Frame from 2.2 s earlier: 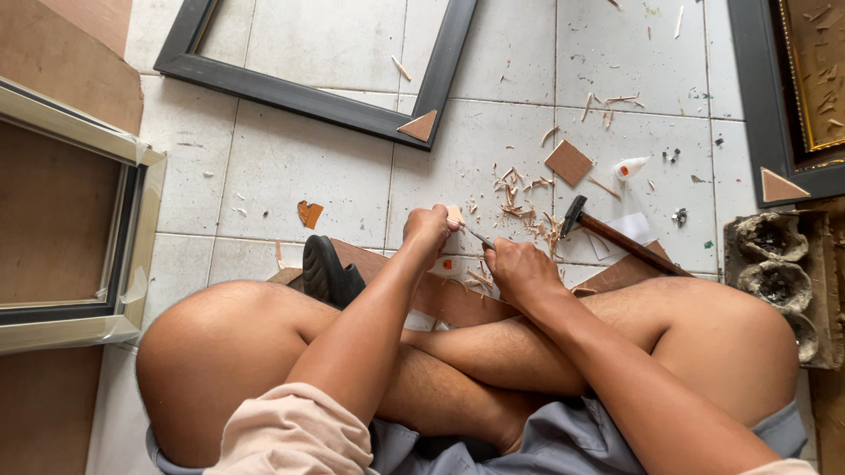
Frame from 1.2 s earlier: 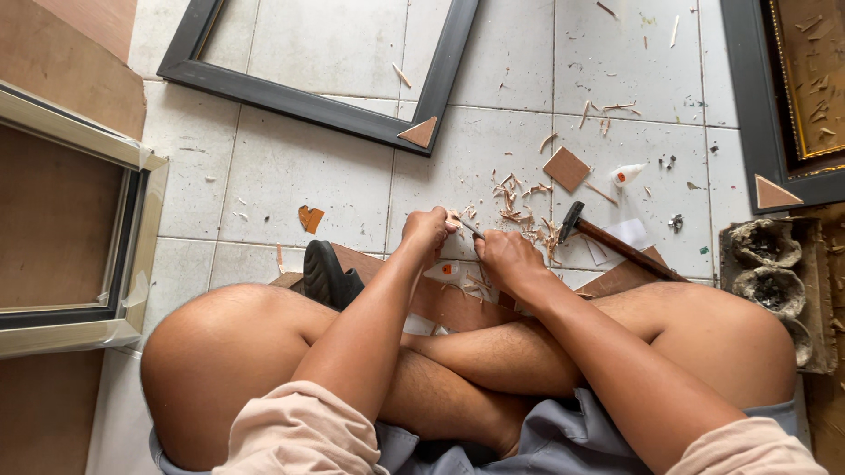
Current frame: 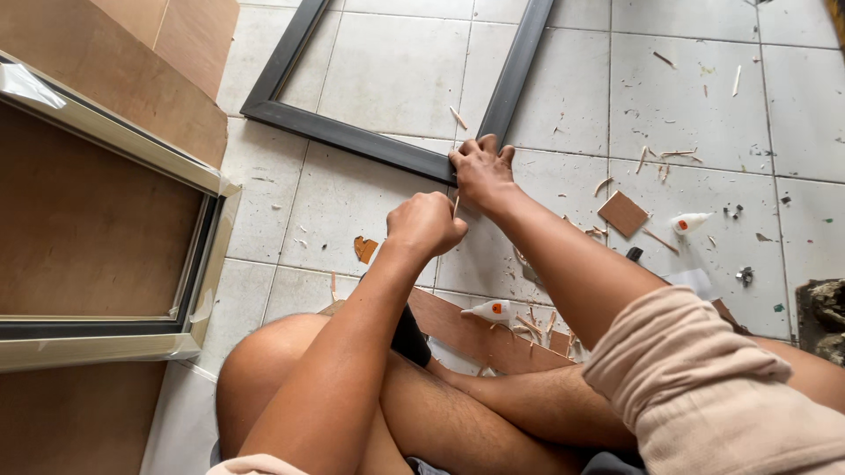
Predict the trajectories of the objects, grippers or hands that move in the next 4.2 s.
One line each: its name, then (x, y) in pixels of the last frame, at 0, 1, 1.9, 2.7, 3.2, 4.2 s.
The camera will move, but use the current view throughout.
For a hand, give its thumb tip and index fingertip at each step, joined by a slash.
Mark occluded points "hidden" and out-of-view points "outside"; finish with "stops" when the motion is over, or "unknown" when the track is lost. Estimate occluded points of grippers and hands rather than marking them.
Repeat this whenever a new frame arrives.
black picture frame: (403, 59) (485, 80) (507, 84) stops
small brown wooden triangle: (457, 206) (459, 210) (547, 237) (539, 243) (498, 209) (498, 208)
small white glue bottle: (688, 222) (688, 222) (688, 222) (639, 217) (562, 251) (565, 236)
left hand: (451, 222)/(452, 229) (451, 227)/(456, 213) (511, 266)/(537, 212) (506, 300)/(537, 246) (488, 273)/(500, 214) (488, 273)/(499, 213)
right hand: (459, 193)/(452, 157) (517, 212)/(477, 207) (565, 223)/(590, 230) (625, 216)/(615, 217) (551, 254)/(557, 255) (540, 236)/(559, 260)

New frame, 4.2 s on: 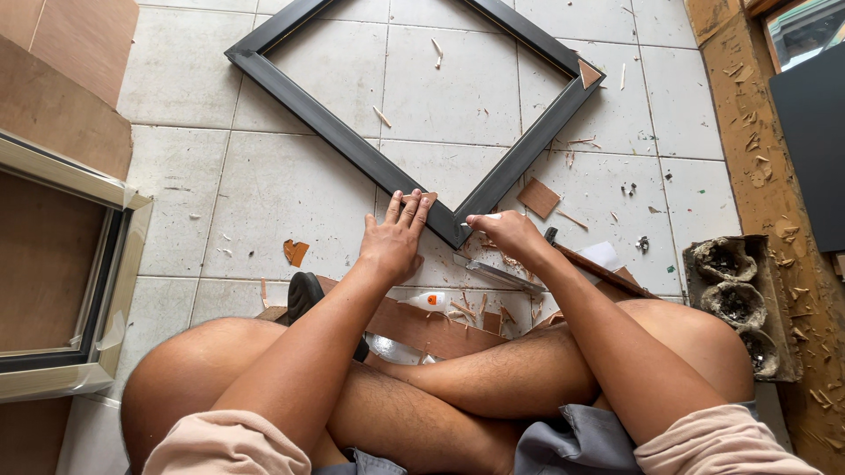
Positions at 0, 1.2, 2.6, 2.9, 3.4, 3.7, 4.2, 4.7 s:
small brown wooden triangle: (424, 198) (425, 203) hidden hidden (460, 223) stops
small white glue bottle: (486, 219) (487, 220) (473, 224) (473, 224) (511, 205) (514, 201) (519, 196) (610, 178)
left hand: (420, 262)/(425, 203) (418, 228)/(423, 207) (419, 218)/(424, 203) (422, 219)/(425, 205) (458, 239)/(460, 202) (456, 245)/(465, 210) (458, 245)/(464, 209) (469, 265)/(466, 228)
right hand: (462, 220)/(483, 242) (480, 209)/(492, 242) (458, 218)/(476, 246) (456, 218)/(474, 246) (511, 191)/(513, 225) (511, 183)/(521, 221) (520, 179)/(528, 217) (601, 177)/(593, 178)

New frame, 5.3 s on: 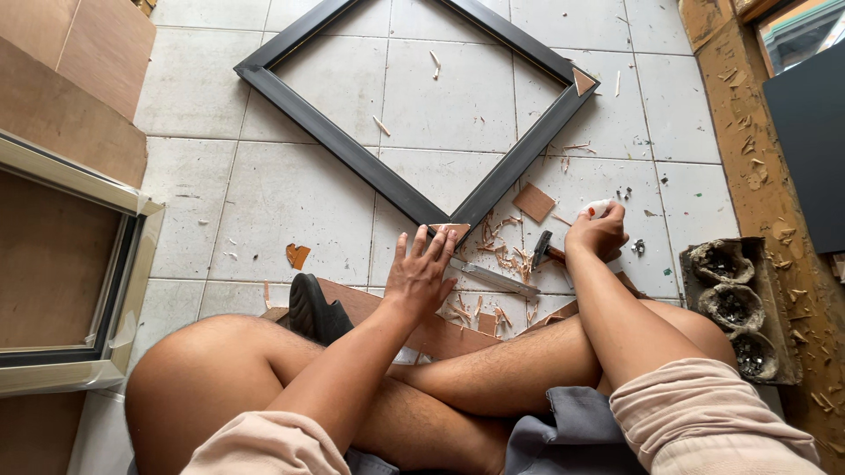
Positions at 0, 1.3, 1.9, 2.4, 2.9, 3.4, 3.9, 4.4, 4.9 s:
black picture frame: (419, 91) (416, 85) (331, 65) (333, 84) (353, 84) stops
metal utility knife: (494, 277) (494, 277) (494, 277) (494, 277) (494, 277) (494, 277) (494, 277) (483, 265) (474, 237)
small brown wooden triangle: (457, 231) hidden (507, 49) (500, 18) (506, 15) stops
flat brown plywood piece: (533, 202) (533, 202) (533, 202) (533, 202) (533, 202) (499, 227) (467, 233) (430, 229) (435, 230)
left hand: (454, 282)/(453, 235) (359, 210)/(336, 180) (388, 234)/(368, 192) (406, 245)/(393, 218) (427, 286)/(429, 252) (468, 258)/(449, 229) (415, 247)/(414, 219) (410, 229)/(412, 221) (419, 248)/(426, 247)
right hand: (586, 215)/(605, 208) (397, 215)/(394, 166) (449, 157)/(421, 126) (437, 206)/(406, 192) (546, 235)/(543, 217) (508, 237)/(500, 227) (485, 238)/(477, 226) (499, 291)/(500, 266) (474, 239)/(466, 246)

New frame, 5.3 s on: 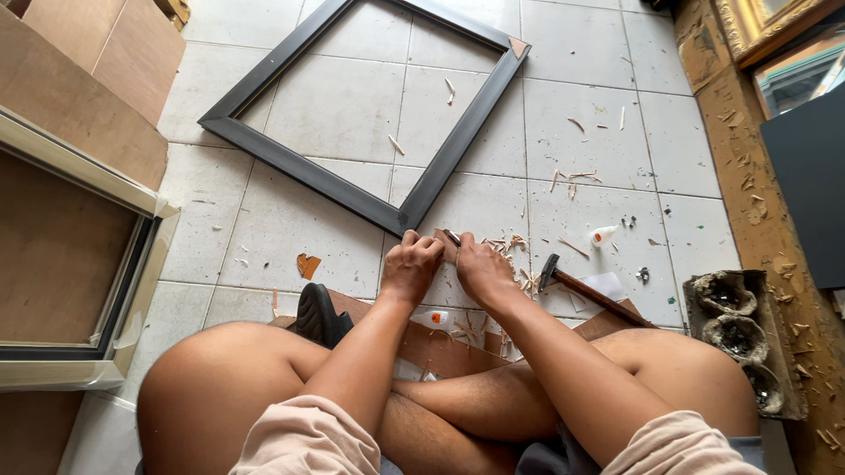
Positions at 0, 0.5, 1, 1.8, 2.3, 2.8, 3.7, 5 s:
metal utility knife: (456, 241) (447, 238) (447, 241) (500, 253) (467, 240) (464, 242) (498, 290) (503, 292)
flat brown plywood piece: (445, 245) (440, 249) (441, 247) (460, 239) (457, 255) (461, 253) (469, 250) (452, 263)
left hand: (441, 257)/(437, 255) (444, 258)/(434, 256) (444, 252)/(433, 253) (464, 242)/(461, 240) (453, 262)/(452, 261) (450, 258)/(451, 260) (465, 263)/(460, 247) (459, 260)/(449, 261)
right hand: (467, 254)/(465, 255) (454, 250)/(457, 253) (448, 253)/(459, 258) (501, 266)/(491, 273) (472, 249)/(471, 257) (471, 251)/(474, 258) (504, 307)/(507, 312) (511, 301)/(515, 288)

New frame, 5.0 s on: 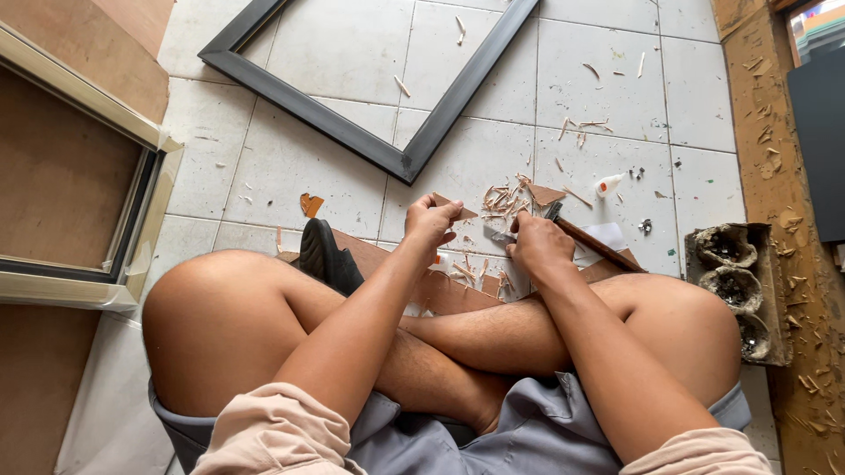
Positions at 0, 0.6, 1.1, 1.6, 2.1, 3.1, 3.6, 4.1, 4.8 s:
metal utility knife: (503, 237) (528, 202) (490, 216) (475, 230) (472, 230) (477, 235) (469, 228) (473, 200) (498, 195)
left hand: (461, 203)/(451, 205) (459, 186)/(440, 198) (441, 201)/(449, 217) (440, 208)/(448, 220) (440, 210)/(449, 220) (442, 214)/(451, 227) (441, 212)/(450, 223) (450, 198)/(460, 210) (459, 200)/(464, 215)
right hand: (510, 246)/(515, 234) (539, 175)/(510, 184) (490, 225)/(488, 237) (482, 238)/(489, 246) (479, 240)/(487, 248) (479, 243)/(490, 257) (473, 237)/(481, 249) (476, 216)/(483, 232) (484, 199)/(481, 221)

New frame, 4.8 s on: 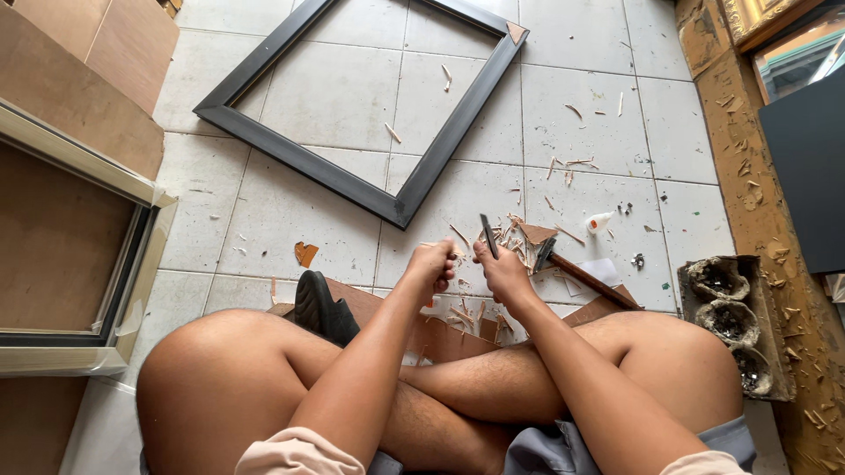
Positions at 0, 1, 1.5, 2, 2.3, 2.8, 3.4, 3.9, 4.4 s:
black picture frame: (371, 84) (371, 84) (371, 84) (371, 84) (371, 84) (371, 84) (391, 99) (388, 108) (388, 108)
metal utility knife: (490, 237) (467, 259) (464, 258) (462, 257) (458, 255) (491, 247) (554, 279) stops
flat brown plywood piece: (452, 253) (438, 245) (441, 247) (443, 249) (441, 248) (466, 252) (470, 232) (441, 236) hidden
left hand: (452, 241)/(458, 256) (426, 237)/(434, 249) (429, 239)/(436, 251) (429, 240)/(437, 254) (428, 240)/(436, 254) (467, 229)/(454, 256) (427, 267)/(425, 225) (423, 256)/(416, 224) (472, 241)/(475, 220)
right hand: (477, 241)/(475, 262) (473, 267)/(482, 282) (470, 265)/(478, 284) (469, 267)/(475, 286) (464, 269)/(470, 285) (482, 241)/(496, 243) (472, 239)/(466, 247) (452, 232)/(459, 253) (582, 235)/(629, 213)

